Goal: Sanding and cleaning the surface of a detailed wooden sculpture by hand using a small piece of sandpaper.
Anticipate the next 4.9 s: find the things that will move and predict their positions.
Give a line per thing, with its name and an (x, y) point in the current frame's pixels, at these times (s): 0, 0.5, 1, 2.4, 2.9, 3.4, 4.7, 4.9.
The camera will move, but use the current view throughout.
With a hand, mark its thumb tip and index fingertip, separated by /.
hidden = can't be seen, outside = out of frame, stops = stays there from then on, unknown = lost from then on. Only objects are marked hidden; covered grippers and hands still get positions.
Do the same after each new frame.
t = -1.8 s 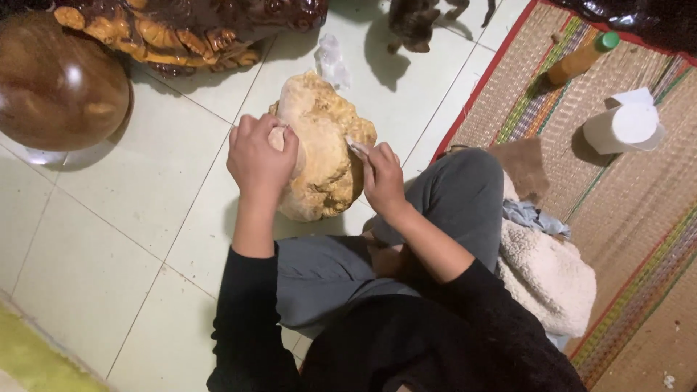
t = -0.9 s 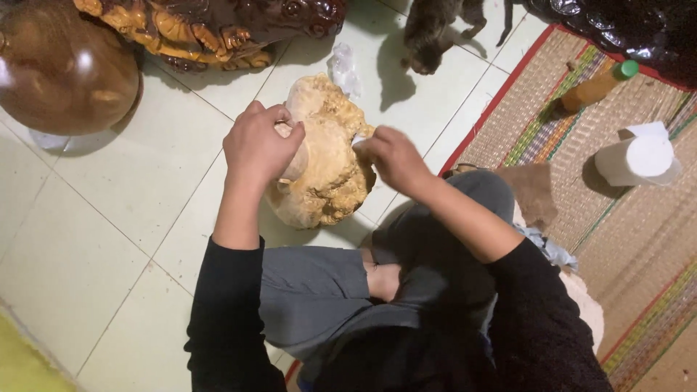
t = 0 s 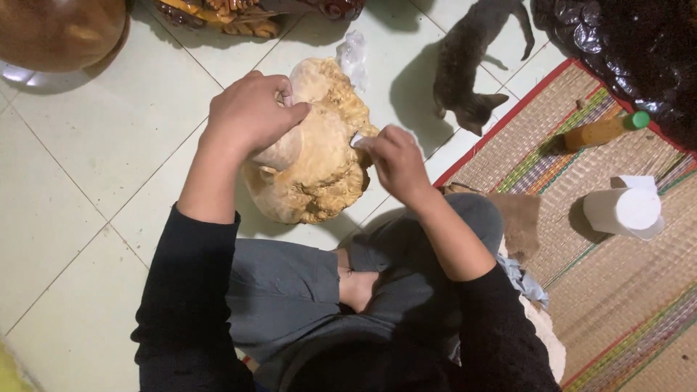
pale wooden Buddha sculpture: (313, 143) (316, 141) (318, 139) (310, 143) (297, 146) (296, 150) (297, 146) (298, 144)
small folded piece of sandpaper: (358, 140) (389, 125) (362, 146) (312, 158) (296, 176) (286, 173) (315, 154) (303, 164)
left hand: (303, 109)/(285, 109) (307, 106)/(287, 112) (310, 102)/(289, 109) (285, 76)/(276, 97) (293, 86)/(285, 106) (293, 93)/(291, 99) (258, 89)/(286, 93) (260, 92)/(287, 94)
right hand: (369, 147)/(360, 146) (396, 129)/(391, 123) (370, 157)/(361, 150) (313, 184)/(300, 158) (310, 187)/(292, 176) (295, 188)/(300, 187) (321, 167)/(327, 162) (307, 180)/(317, 175)

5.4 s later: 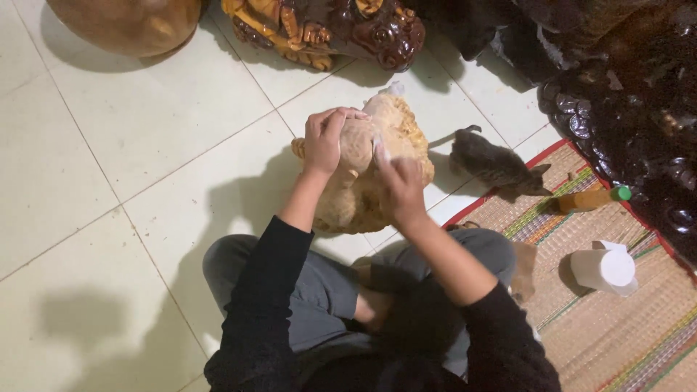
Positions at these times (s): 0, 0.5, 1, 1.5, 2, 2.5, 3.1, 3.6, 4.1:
pale wooden Buddha sculpture: (365, 161) (365, 161) (364, 158) (363, 172) (372, 169) stops
small folded piece of sandpaper: (378, 145) (376, 145) (387, 158) (415, 139) (393, 168) (389, 162) (388, 160) (393, 181) (398, 197)
left hand: (345, 111)/(366, 119) (344, 112)/(365, 118) (342, 116)/(356, 110) (354, 152)/(347, 129) (382, 137)/(389, 142) stops
right hand: (383, 169)/(374, 147) (377, 174)/(371, 146) (389, 175)/(381, 157) (417, 151)/(417, 130) (400, 183)/(396, 170) (396, 169)/(390, 163) (397, 168)/(390, 161) (398, 196)/(391, 183) (397, 211)/(397, 196)

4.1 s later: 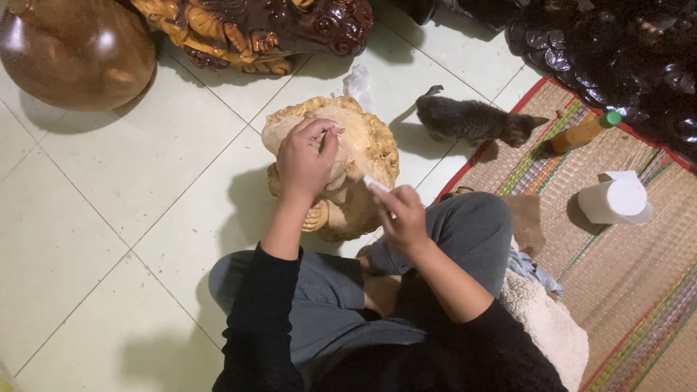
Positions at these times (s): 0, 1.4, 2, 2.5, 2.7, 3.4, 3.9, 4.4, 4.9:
pale wooden Buddha sculpture: (335, 167) (335, 164) (332, 167) (327, 166) (327, 166) (329, 170) (314, 172) stops
small folded piece of sandpaper: (374, 184) (359, 142) (351, 163) (346, 175) (344, 189) (353, 187) (334, 159) (324, 190) (338, 155)
left hand: (334, 133)/(342, 135) (327, 129)/(338, 134) (312, 130)/(326, 134) (309, 129)/(324, 130) (310, 127)/(322, 129) (333, 152)/(327, 134) (303, 134)/(293, 132) (310, 123)/(308, 127) (310, 123)/(308, 127)
right hand: (377, 198)/(371, 184) (357, 162)/(353, 146) (351, 192)/(343, 177) (337, 196)/(338, 171) (346, 208)/(334, 184) (356, 206)/(347, 188) (336, 183)/(332, 156) (322, 214)/(320, 186) (336, 178)/(335, 151)

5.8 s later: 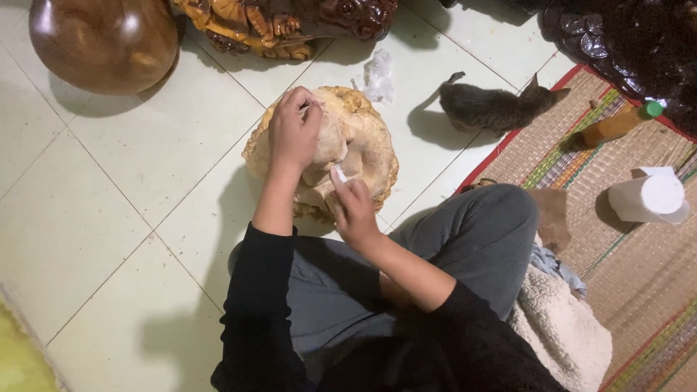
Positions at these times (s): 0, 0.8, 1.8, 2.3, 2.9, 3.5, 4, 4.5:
pale wooden Buddha sculpture: (325, 155) (328, 152) (321, 155) (305, 162) stops
small folded piece of sandpaper: (338, 173) (345, 159) (346, 157) (350, 172) (333, 159) (339, 154) (333, 158) (338, 152)
left hand: (317, 107)/(317, 110) (315, 107)/(315, 110) (298, 105)/(317, 107) (275, 105)/(299, 103) (279, 104)/(297, 103) (285, 104)/(302, 103) stops
right hand: (334, 194)/(331, 169) (336, 182)/(342, 158) (344, 183)/(341, 158) (359, 185)/(356, 177) (345, 159)/(326, 162) (344, 153)/(337, 157) (337, 154)/(327, 158) (342, 147)/(334, 152)

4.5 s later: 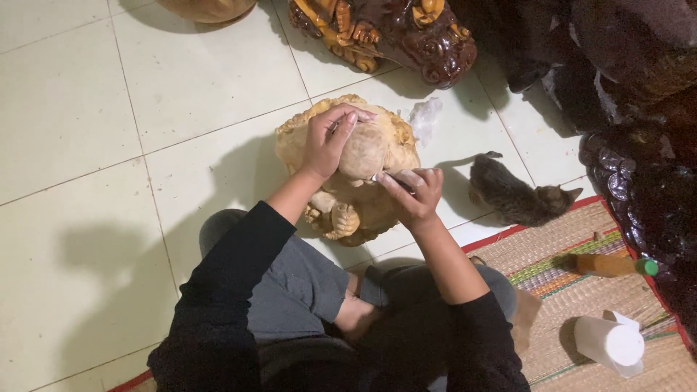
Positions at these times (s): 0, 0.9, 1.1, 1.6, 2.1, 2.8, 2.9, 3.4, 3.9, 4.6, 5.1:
pale wooden Buddha sculpture: (348, 168) (347, 171) (342, 173) (337, 167) (337, 164) (337, 161) (336, 160) (336, 164) (348, 163) stops
small folded piece of sandpaper: (380, 177) (384, 179) (394, 171) (374, 190) (395, 177) (404, 149) (399, 177) (405, 177) (408, 183) (408, 189) (386, 191)
left hand: (357, 114)/(369, 119) (353, 113)/(368, 119) (348, 112)/(363, 117) (341, 108)/(358, 115) (339, 109)/(358, 120) (330, 119)/(358, 114) (329, 120)/(357, 114) (324, 135)/(352, 108) (335, 191)/(329, 168) (330, 208)/(331, 176) (328, 209)/(329, 182)
right hand: (386, 175)/(376, 176) (378, 188)/(371, 185) (380, 193)/(373, 187) (377, 200)/(370, 185) (393, 183)/(385, 171) (397, 167)/(399, 151) (390, 197)/(395, 171) (394, 198)/(403, 170) (399, 196)/(407, 173) (400, 203)/(407, 179) (382, 210)/(383, 183)

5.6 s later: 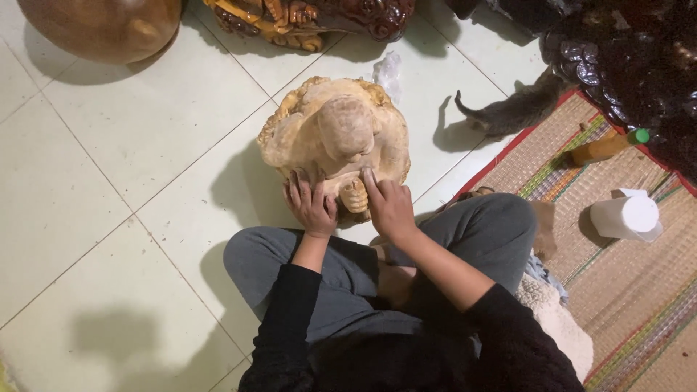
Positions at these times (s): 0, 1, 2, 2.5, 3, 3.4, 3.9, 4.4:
small folded piece of sandpaper: (367, 172) (380, 163) (376, 172) (369, 169) (384, 159) (362, 166) (348, 167) (357, 167)
right hand: (367, 191)/(363, 169) (378, 183)/(377, 157) (378, 192)/(373, 166) (382, 179)/(368, 168) (398, 168)/(381, 161) (365, 177)/(357, 166) (358, 175)/(343, 167) (365, 173)/(351, 164)

